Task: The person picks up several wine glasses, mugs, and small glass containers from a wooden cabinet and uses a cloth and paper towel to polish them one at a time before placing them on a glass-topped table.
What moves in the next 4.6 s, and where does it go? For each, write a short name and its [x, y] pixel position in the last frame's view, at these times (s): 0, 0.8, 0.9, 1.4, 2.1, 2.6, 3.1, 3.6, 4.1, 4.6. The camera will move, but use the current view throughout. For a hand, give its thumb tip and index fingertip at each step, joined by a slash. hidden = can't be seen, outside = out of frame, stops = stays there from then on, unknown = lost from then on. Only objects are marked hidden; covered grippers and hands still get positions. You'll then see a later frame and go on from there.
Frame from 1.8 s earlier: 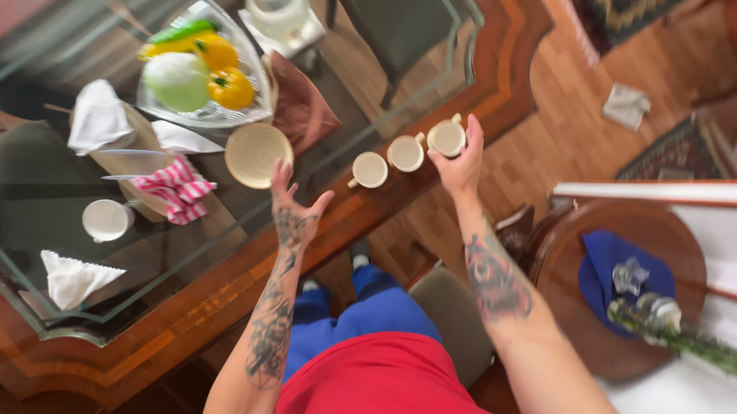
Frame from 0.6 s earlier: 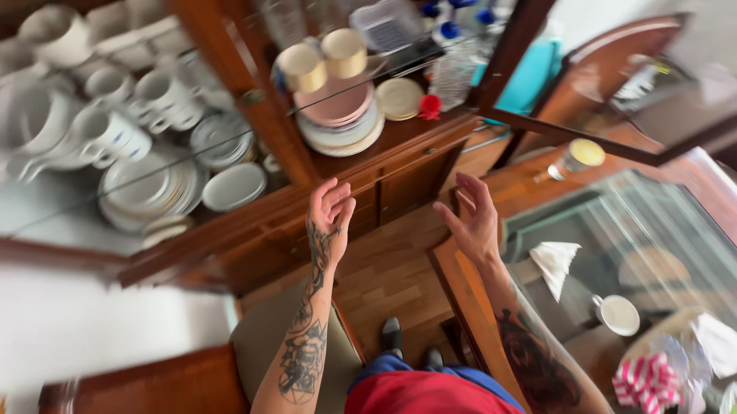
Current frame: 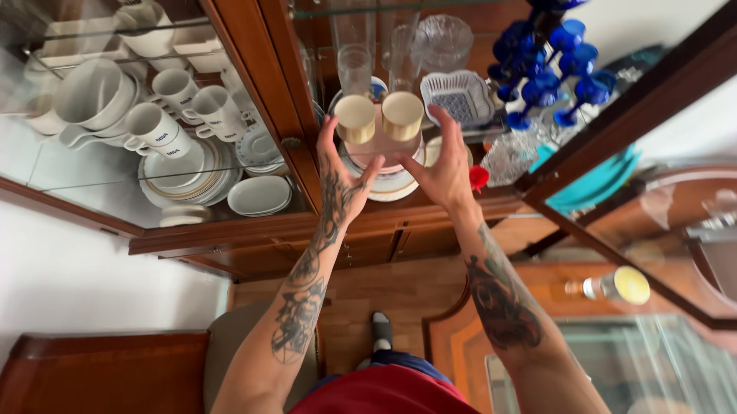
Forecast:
cream mug: [355, 118] [358, 113] [362, 115] [489, 184] outside outside outside outside outside outside
cream mug: [402, 115] [409, 101] [421, 101] [623, 225] outside outside outside outside outside outside
left hand: [383, 159]/[336, 119] [386, 125]/[337, 93] [390, 126]/[345, 92] [506, 213]/[483, 146] outside outside outside outside outside outside
right hand: [403, 156]/[434, 109] [393, 126]/[413, 70] [403, 126]/[427, 70] [576, 231]/[653, 218] outside outside outside outside outside outside

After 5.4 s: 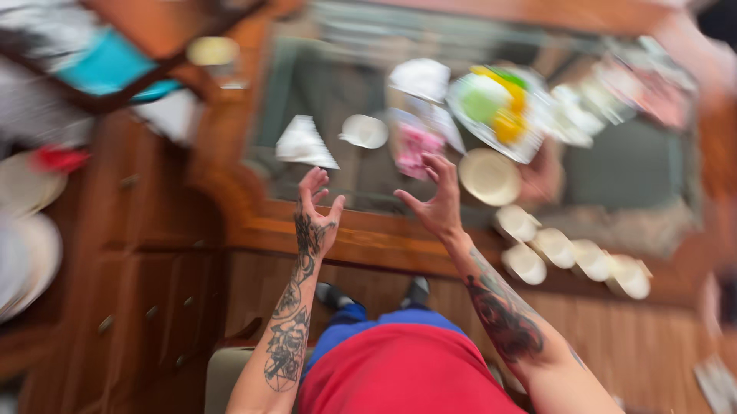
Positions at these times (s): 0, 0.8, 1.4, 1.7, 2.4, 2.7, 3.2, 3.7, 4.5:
small clear glass: hidden outside outside outside outside outside [250, 231] [421, 227] [500, 213]
tall curved clear glass: hidden hidden outside outside outside outside [361, 216] [510, 269] [526, 248]
left hand: [341, 198]/[319, 168] outside outside outside outside outside [275, 252]/[248, 210] [429, 248]/[423, 208] [498, 231]/[501, 200]
right hand: [398, 194]/[425, 156] [110, 287]/[87, 249] outside outside outside outside [340, 230]/[375, 195] [490, 270]/[529, 257] [509, 253]/[542, 237]

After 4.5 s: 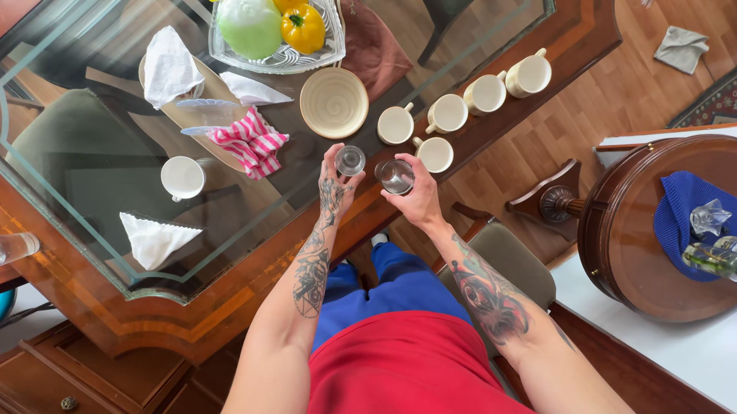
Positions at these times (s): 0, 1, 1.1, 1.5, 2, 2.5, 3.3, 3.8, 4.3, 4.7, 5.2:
tall curved clear glass: [394, 176] [396, 173] [396, 175] [380, 187] hidden hidden hidden hidden hidden hidden [383, 165]
left hand: [364, 174]/[343, 145] [361, 178]/[330, 141] [352, 182]/[321, 149] [314, 204]/[275, 178] [180, 309]/[109, 311] outside unknown
right hand: [383, 193]/[397, 157] [384, 191]/[396, 155] [383, 193]/[395, 156] [364, 218]/[381, 169] [244, 283]/[240, 223] outside unknown

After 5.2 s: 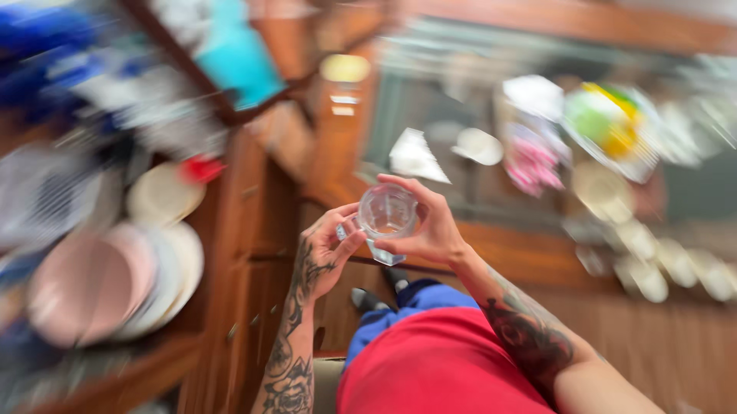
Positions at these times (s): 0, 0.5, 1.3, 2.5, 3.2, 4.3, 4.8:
tall clear glass pitcher: [387, 216] [559, 238] [589, 232] [575, 236] hidden hidden hidden
tall straight clear glass: hidden hidden hidden hidden hidden outside [151, 247]
left hand: [362, 232]/[355, 233] [562, 231]/[556, 220] [604, 229]/[592, 222] [543, 203]/[536, 172] [170, 288]/[132, 275] outside [249, 265]/[188, 207]
right hand: [379, 242]/[383, 173] [578, 247]/[608, 211] [624, 239]/[651, 211] [609, 228]/[649, 191] [296, 234]/[281, 197] outside [215, 265]/[209, 174]

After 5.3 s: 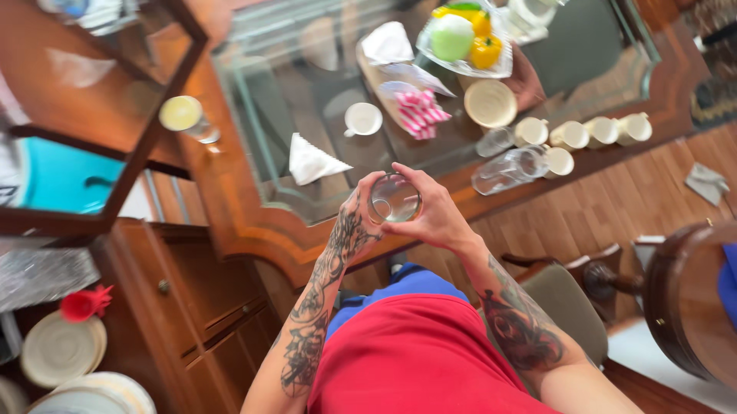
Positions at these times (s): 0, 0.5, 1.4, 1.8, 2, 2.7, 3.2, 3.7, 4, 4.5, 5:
tall straight clear glass: [394, 199] [456, 167] [463, 156] [462, 160] [463, 160] hidden hidden hidden hidden hidden [429, 174]
blue and white square lattice dish: outside outside outside outside outside outside outside outside outside outside [223, 224]
left hand: [404, 226]/[379, 174] [424, 186]/[406, 150] [427, 169]/[416, 143] [428, 170]/[417, 144] [429, 168]/[417, 143] [412, 175]/[398, 149] [237, 257]/[190, 241] outside outside outside [216, 256]/[185, 237]
right hand: [386, 227]/[395, 162] [452, 190]/[450, 150] [460, 178]/[459, 142] [460, 180]/[459, 145] [462, 180]/[458, 145] [438, 192]/[446, 137] [299, 238]/[274, 177] outside outside outside [262, 218]/[256, 198]

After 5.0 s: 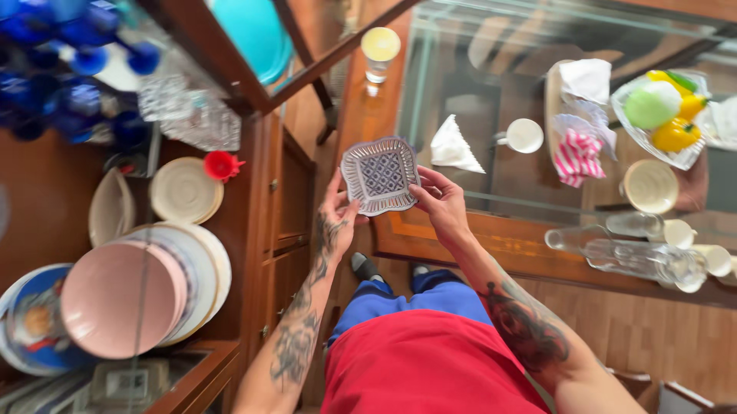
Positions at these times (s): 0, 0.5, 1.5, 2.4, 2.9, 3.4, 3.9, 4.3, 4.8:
blue and white square lattice dish: [380, 176] [382, 155] [381, 131] [364, 133] stops
cut crystal bowl: outside outside outside outside outside outside outside [265, 204] [385, 188]
left hand: [357, 199]/[339, 169] [365, 175]/[361, 163] [362, 153]/[355, 143] [30, 251]/outside outside outside outside [252, 227]/[224, 205] [368, 204]/[355, 190]
right hand: [413, 188]/[414, 168] [411, 162]/[406, 149] [408, 140]/[410, 126] [168, 206]/[142, 191] [5, 138]/[8, 115] outside [77, 228]/[49, 185] [309, 206]/[302, 166] [400, 196]/[405, 177]

